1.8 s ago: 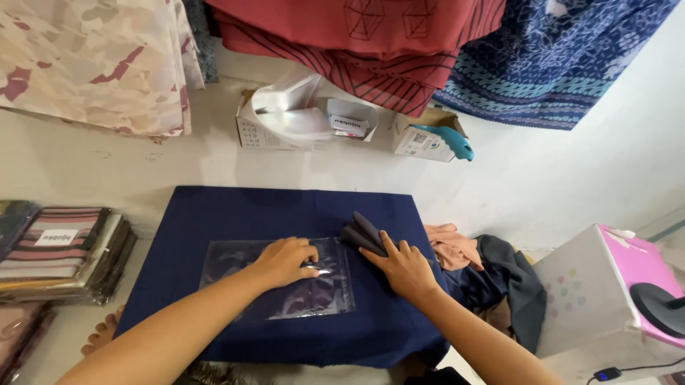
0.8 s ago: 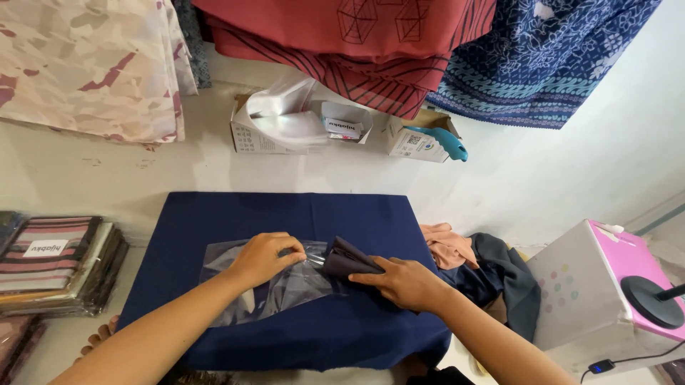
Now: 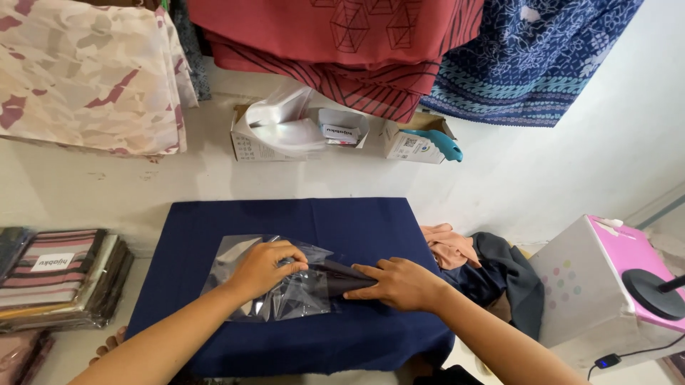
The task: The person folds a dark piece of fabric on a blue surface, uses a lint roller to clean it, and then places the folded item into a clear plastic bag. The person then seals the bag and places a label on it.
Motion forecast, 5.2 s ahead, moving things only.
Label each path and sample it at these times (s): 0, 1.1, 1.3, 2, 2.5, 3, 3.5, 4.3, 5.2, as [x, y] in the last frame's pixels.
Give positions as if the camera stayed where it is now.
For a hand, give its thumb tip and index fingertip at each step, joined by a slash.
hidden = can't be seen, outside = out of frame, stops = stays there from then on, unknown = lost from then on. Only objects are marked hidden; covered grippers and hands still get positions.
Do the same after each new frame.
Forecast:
dark folded fabric: [340, 279] [326, 277] [324, 274] [329, 276] [337, 273] [342, 277] [341, 285] [338, 276] [299, 266]
clear plastic bag: [268, 279] [269, 265] [264, 256] [261, 260] [260, 257] [258, 255] [255, 258] [261, 256] [274, 260]
left hand: [305, 265]/[303, 267] [318, 286]/[319, 259] [316, 285]/[319, 257] [303, 283]/[307, 255] [312, 274]/[319, 248] [331, 276]/[329, 246] [330, 279]/[327, 249] [336, 270]/[330, 241] [333, 255]/[335, 230]
right hand: [374, 290]/[348, 293] [357, 292]/[329, 291] [349, 289]/[323, 285] [360, 324]/[327, 286] [363, 318]/[328, 286] [361, 326]/[335, 281] [355, 327]/[347, 263] [350, 298]/[341, 276] [319, 298]/[318, 268]

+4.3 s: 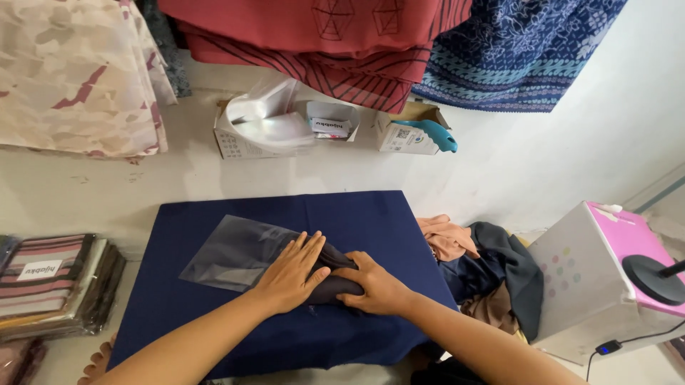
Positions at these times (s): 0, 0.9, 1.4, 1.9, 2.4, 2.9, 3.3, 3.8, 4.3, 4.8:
dark folded fabric: [330, 276] [288, 267] [293, 278] [288, 274] [255, 261] [239, 256] [239, 258] [306, 270] stops
clear plastic bag: [248, 259] [261, 263] [263, 268] [261, 266] [257, 262] [251, 262] [254, 263] [310, 270] stops
left hand: [327, 270]/[320, 239] [322, 254]/[324, 228] [298, 269]/[299, 242] [295, 267]/[295, 240] [296, 262]/[295, 239] [296, 263]/[296, 240] [301, 259]/[301, 235] [306, 255]/[310, 238] [305, 270]/[307, 244] [308, 275]/[307, 245]
right hand: [343, 298]/[333, 275] [311, 299]/[309, 268] [322, 316]/[312, 281] [323, 302]/[304, 277] [312, 290]/[290, 268] [295, 286]/[289, 275] [299, 287]/[290, 276] [358, 288]/[332, 273] [372, 294]/[323, 270] [384, 296]/[328, 287]

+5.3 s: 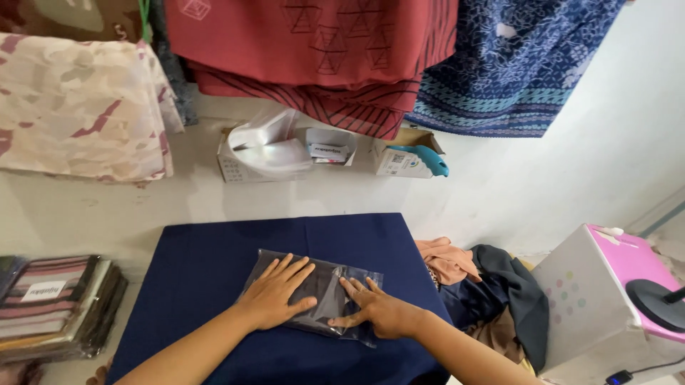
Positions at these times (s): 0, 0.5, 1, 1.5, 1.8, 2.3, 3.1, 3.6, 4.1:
dark folded fabric: [310, 293] [311, 290] [308, 289] [307, 293] [306, 307] [294, 318] [317, 265] [324, 267] [321, 283]
clear plastic bag: [315, 294] [315, 289] [315, 289] [312, 293] [308, 303] [299, 308] [321, 255] [328, 255] [326, 269]
left hand: [314, 302]/[309, 265] [324, 293]/[305, 266] [305, 296]/[293, 264] [304, 297]/[295, 267] [304, 298]/[280, 284] [303, 262]/[297, 275] [290, 233]/[299, 231] [316, 257]/[315, 234] [319, 246]/[323, 235]
right hand: [381, 323]/[331, 322] [343, 280]/[338, 259] [313, 294]/[328, 260] [315, 296]/[327, 264] [345, 291]/[347, 262] [362, 286]/[376, 284] [361, 241]/[378, 203] [356, 248]/[361, 214] [359, 244]/[354, 235]

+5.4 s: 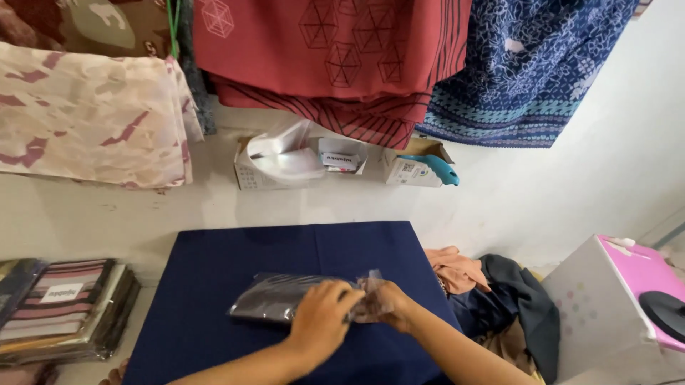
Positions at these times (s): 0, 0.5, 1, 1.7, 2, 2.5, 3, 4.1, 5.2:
dark folded fabric: [291, 301] [310, 311] [318, 313] [312, 321] [310, 306] [310, 306] [310, 306] [310, 306] [318, 320]
clear plastic bag: [304, 299] [319, 311] [325, 312] [319, 321] [323, 305] [323, 305] [323, 305] [323, 305] [330, 321]
white hijabku label card: [339, 160] [339, 160] [339, 160] [339, 160] [339, 160] [330, 160] [332, 161] [332, 160] [401, 240]
left hand: [344, 320]/[359, 293] [350, 329]/[348, 296] [315, 320]/[303, 286] [314, 318]/[301, 289] [287, 284]/[281, 268] [246, 272]/[244, 262] [255, 275]/[254, 263] [260, 279]/[261, 270] [308, 296]/[311, 281]
right hand: [365, 286]/[352, 286] [386, 270]/[388, 260] [321, 321]/[335, 282] [333, 292]/[334, 275] [347, 185]/[339, 170] [347, 175]/[340, 159] [349, 171]/[343, 158] [351, 164]/[345, 157] [403, 246]/[404, 245]

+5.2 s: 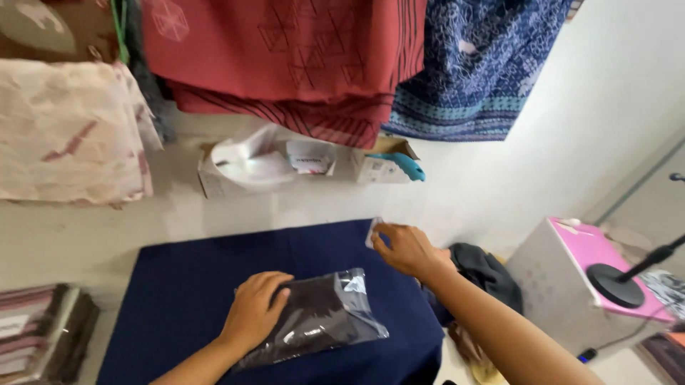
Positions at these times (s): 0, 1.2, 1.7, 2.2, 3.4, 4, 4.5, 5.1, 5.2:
white hijabku label card: [374, 232] [377, 299] [358, 294] [346, 300] [330, 308] [327, 309] stops
left hand: [287, 295]/[289, 281] [333, 328]/[331, 297] [331, 324]/[330, 296] [333, 327]/[330, 294] [326, 335]/[313, 288] [325, 332]/[313, 292] [326, 331]/[311, 291] stops
right hand: [377, 237]/[377, 237] [385, 301]/[382, 294] [367, 298]/[367, 290] [353, 303]/[354, 293] [346, 302]/[340, 297] [340, 295]/[338, 303] [333, 308]/[334, 308] [326, 312]/[333, 309] [327, 312]/[332, 308]

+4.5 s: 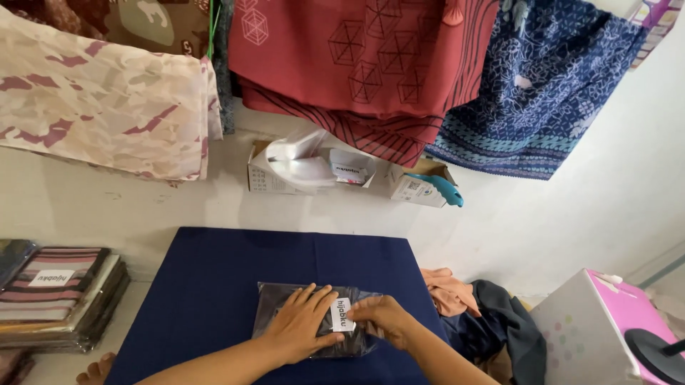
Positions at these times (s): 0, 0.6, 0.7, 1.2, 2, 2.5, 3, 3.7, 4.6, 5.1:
white hijabku label card: [342, 314] [341, 314] [342, 314] [333, 315] [327, 316] [325, 316] [323, 315] [318, 315] stops
left hand: [341, 335]/[332, 293] [343, 337]/[332, 290] [343, 337]/[332, 289] [345, 339]/[334, 289] [322, 350]/[317, 286] stops
right hand: [351, 315]/[352, 314] [344, 317]/[351, 316] [344, 317]/[350, 315] [346, 316]/[345, 311] [342, 318]/[345, 313] [336, 322]/[345, 312] [334, 324]/[339, 320] [337, 322]/[337, 321] [339, 317]/[337, 317] [329, 324]/[341, 313]

